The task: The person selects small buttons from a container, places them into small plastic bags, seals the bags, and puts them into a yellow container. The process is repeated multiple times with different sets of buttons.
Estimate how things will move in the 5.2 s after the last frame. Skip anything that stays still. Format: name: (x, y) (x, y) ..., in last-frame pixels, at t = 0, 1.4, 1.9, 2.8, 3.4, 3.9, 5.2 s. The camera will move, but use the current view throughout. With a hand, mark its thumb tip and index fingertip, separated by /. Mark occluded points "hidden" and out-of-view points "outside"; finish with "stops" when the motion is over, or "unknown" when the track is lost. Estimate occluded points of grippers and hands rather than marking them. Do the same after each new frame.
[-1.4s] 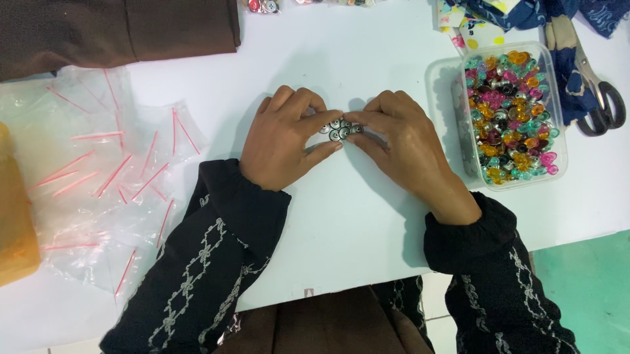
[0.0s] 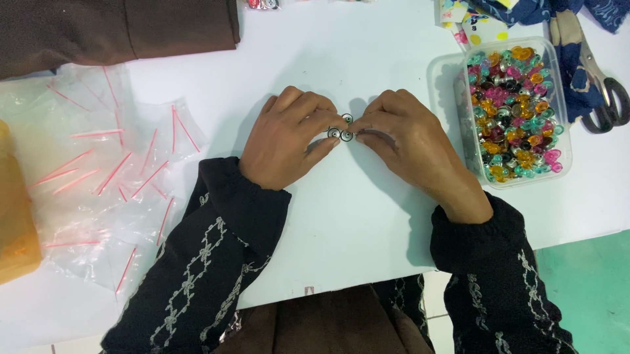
small clear zip bag with red seal: hidden hidden hidden hidden (97, 141) (114, 141) (285, 131)
left hand: (336, 136)/(342, 125) (333, 138)/(339, 110) (329, 140)/(331, 106) (138, 171)/(65, 135) (127, 164)/(50, 126) (105, 174)/(13, 137) (289, 132)/(278, 131)
right hand: (359, 132)/(353, 128) (364, 129)/(359, 111) (355, 121)/(348, 106) (229, 171)/(207, 151) (97, 136)/(88, 135) (132, 128)/(130, 118) (297, 127)/(291, 120)

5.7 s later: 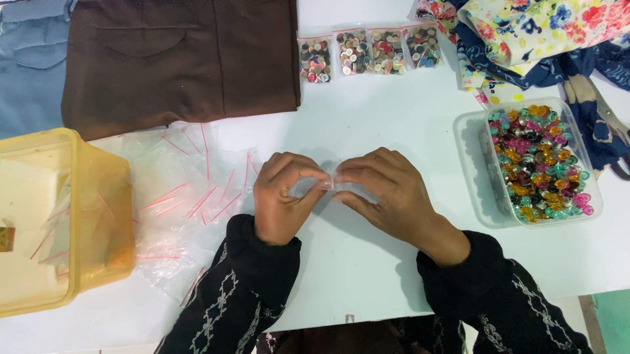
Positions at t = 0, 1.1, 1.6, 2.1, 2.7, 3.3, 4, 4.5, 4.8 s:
small clear zip bag with red seal: (333, 178) (324, 169) (319, 175) (318, 176) (318, 179) (344, 161) (343, 167) (348, 169) (340, 171)
bunch of small silver buttons: (380, 168) (380, 168) (380, 168) (380, 168) (380, 168) (370, 178) (366, 189) (358, 206) (358, 206)
left hand: (329, 175)/(325, 178) (331, 174)/(319, 142) (330, 171)/(327, 152) (330, 171)/(325, 152) (329, 175)/(326, 157) (364, 171)/(353, 140) (365, 178)/(353, 148) (370, 181)/(358, 149) (370, 181)/(358, 152)
right hand: (334, 188)/(333, 177) (337, 192)/(328, 156) (325, 207)/(314, 170) (325, 215)/(312, 172) (325, 214)/(314, 179) (381, 184)/(362, 171) (375, 171)/(366, 170) (385, 154)/(369, 156) (371, 163)/(337, 175)

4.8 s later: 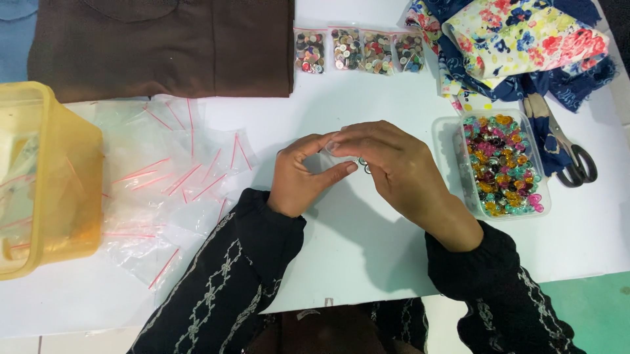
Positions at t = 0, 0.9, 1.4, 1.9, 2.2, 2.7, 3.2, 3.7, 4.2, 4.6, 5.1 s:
bunch of small silver buttons: (365, 165) (365, 165) (365, 165) (365, 165) (365, 165) (356, 167) (351, 168) (333, 165) (312, 161) (313, 153) (319, 149)
left hand: (356, 165)/(347, 137) (351, 158)/(338, 128) (351, 160)/(340, 131) (358, 165)/(347, 135) (351, 156)/(340, 127) (349, 156)/(337, 127) (350, 158)/(338, 129) (354, 164)/(343, 136) (348, 159)/(337, 130) stops
right hand: (363, 144)/(331, 152) (366, 178)/(347, 166) (357, 163)/(353, 161) (361, 145)/(358, 141) (371, 141)/(361, 126) (360, 181)/(349, 177) (360, 163)/(353, 163) (346, 143)/(334, 134) (357, 182)/(346, 181) (347, 140)/(346, 146) (361, 136)/(356, 131)

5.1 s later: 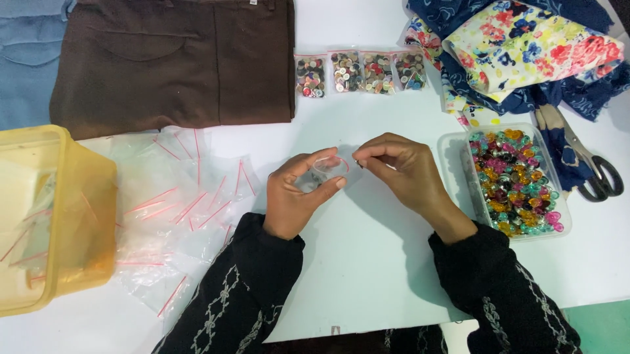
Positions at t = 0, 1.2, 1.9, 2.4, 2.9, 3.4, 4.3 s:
small clear zip bag with red seal: (326, 171) (335, 180) (338, 161) (339, 175) (340, 179) (339, 180) (340, 173)
bunch of small silver buttons: (312, 182) (336, 199) (343, 180) hidden hidden hidden (339, 190)
left hand: (347, 181)/(334, 152) (322, 168)/(341, 149) (346, 186)/(340, 160) (345, 176)/(341, 164) (339, 175)/(337, 170) (338, 176)/(336, 171) (330, 160)/(344, 163)
right hand: (361, 160)/(356, 155) (338, 178)/(342, 178) (350, 166)/(354, 150) (346, 171)/(344, 166) (343, 176)/(342, 172) (344, 175)/(343, 173) (361, 156)/(364, 138)

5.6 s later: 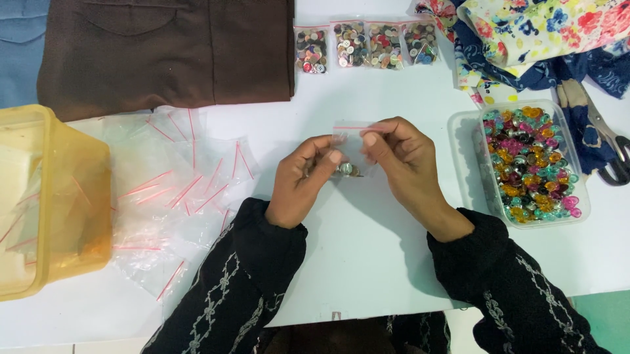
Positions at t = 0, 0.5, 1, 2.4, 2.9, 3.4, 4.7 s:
small clear zip bag with red seal: (350, 149) (352, 129) (349, 134) (357, 130) (353, 136) (349, 136) (205, 209)
bunch of small silver buttons: (346, 169) (337, 151) hidden (342, 149) (341, 150) (343, 161) (203, 231)
left hand: (342, 153)/(347, 140) (339, 160)/(332, 134) (354, 168)/(342, 129) (345, 162)/(332, 130) (343, 157)/(336, 142) (341, 153)/(340, 145) (166, 229)/(167, 224)
right hand: (369, 137)/(363, 136) (347, 157)/(348, 145) (350, 148)/(353, 131) (346, 156)/(350, 155) (346, 156)/(349, 156) (348, 154)/(348, 160) (236, 203)/(235, 195)

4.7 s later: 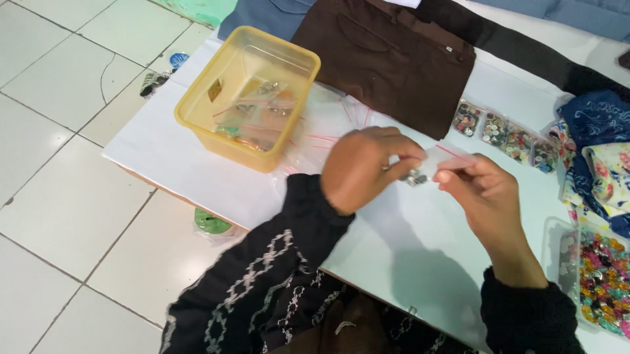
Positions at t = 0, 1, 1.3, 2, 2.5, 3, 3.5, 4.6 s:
small clear zip bag with red seal: (431, 165) (302, 94) hidden hidden hidden hidden hidden hidden
bunch of small silver buttons: (415, 178) (308, 85) hidden hidden hidden hidden hidden hidden
left hand: (419, 161)/(420, 159) (266, 96)/(306, 88) (443, 154)/(457, 148) (610, 243)/outside (601, 245)/outside (615, 261)/outside (595, 269)/(614, 273) (583, 257)/(583, 268)
right hand: (438, 174)/(439, 169) (345, 152)/(337, 130) (414, 225)/(416, 204) (628, 261)/outside (617, 262)/(615, 247) outside outside outside

